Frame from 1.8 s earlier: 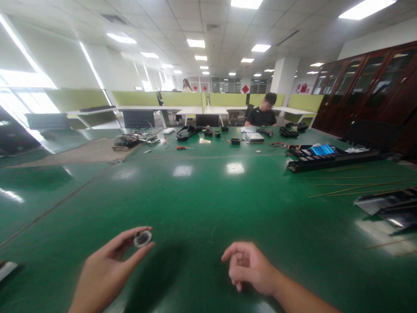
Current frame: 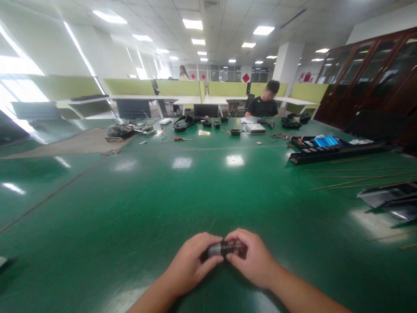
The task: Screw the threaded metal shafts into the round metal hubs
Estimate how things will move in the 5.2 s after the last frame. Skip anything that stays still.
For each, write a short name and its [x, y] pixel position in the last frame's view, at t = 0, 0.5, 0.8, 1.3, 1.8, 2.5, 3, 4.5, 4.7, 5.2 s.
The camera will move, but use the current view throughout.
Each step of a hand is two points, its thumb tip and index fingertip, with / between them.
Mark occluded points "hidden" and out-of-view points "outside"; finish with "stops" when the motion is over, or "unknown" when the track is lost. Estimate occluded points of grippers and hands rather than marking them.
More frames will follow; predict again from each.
right hand: [230, 259]/[224, 248] [227, 259]/[226, 260] [229, 258]/[224, 249] [228, 258]/[224, 254] [228, 256]/[225, 255] [228, 255]/[226, 255] [228, 254]/[226, 254] [229, 253]/[229, 251] stops

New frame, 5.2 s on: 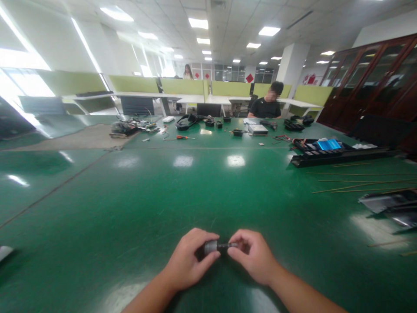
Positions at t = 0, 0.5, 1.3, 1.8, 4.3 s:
left hand: [216, 253]/[219, 240] [215, 252]/[218, 240] [214, 250]/[217, 238] [214, 248]/[216, 237] [164, 267]/[156, 242]

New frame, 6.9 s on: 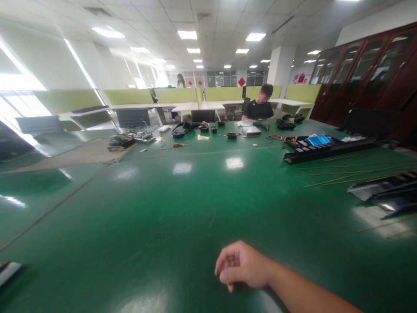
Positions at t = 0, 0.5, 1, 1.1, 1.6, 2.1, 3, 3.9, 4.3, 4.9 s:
metal hub with threaded shaft: hidden hidden hidden [171, 229] [224, 249] [223, 247] stops
right hand: [217, 285]/[216, 277] [217, 290]/[216, 279] [218, 280]/[218, 269] [221, 264]/[221, 254] [234, 252]/[225, 244] [230, 254]/[226, 250] [228, 251]/[226, 250] [228, 249]/[228, 251] stops

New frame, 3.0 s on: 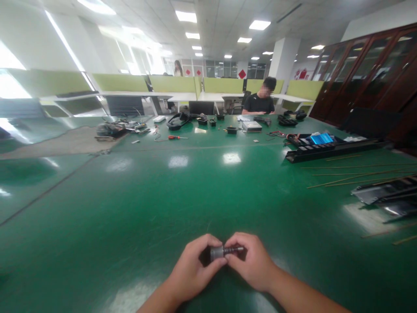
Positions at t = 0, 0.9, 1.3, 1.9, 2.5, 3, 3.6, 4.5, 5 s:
metal hub with threaded shaft: [222, 252] [222, 252] [222, 251] [221, 251] [220, 250] [217, 250] [216, 248] [214, 246] [214, 245]
left hand: [223, 258]/[220, 251] [224, 257]/[221, 250] [223, 256]/[221, 249] [222, 255]/[219, 247] [221, 256]/[219, 248] [218, 254]/[216, 247] [217, 252]/[215, 245] [215, 249]/[214, 243] [214, 248]/[213, 242]
right hand: [228, 258]/[225, 256] [228, 255]/[228, 258] [228, 254]/[229, 257] [228, 253]/[230, 257] [228, 253]/[231, 257] [228, 250]/[232, 255] [228, 250]/[232, 255] [230, 245]/[234, 253] [231, 243]/[235, 252]

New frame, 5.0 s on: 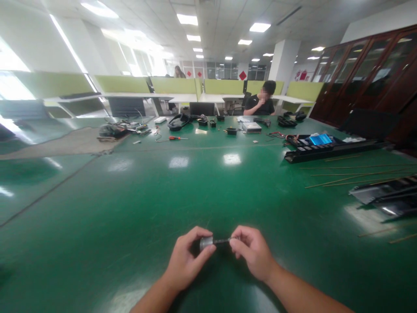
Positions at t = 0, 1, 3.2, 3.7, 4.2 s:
right hand: [228, 240]/[233, 249] [229, 240]/[233, 248] [226, 243]/[230, 250] [225, 241]/[229, 249] [236, 230]/[232, 255]

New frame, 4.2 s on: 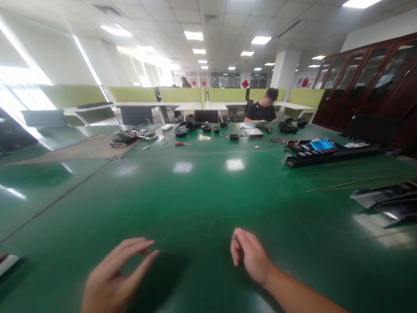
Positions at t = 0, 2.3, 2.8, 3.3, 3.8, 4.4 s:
metal hub with threaded shaft: hidden hidden hidden [143, 238] [210, 238] [216, 249]
right hand: [238, 228]/[235, 252] [227, 246]/[223, 259] [226, 248]/[223, 260] [228, 243]/[226, 250] [227, 253]/[225, 232] [227, 260]/[222, 244]

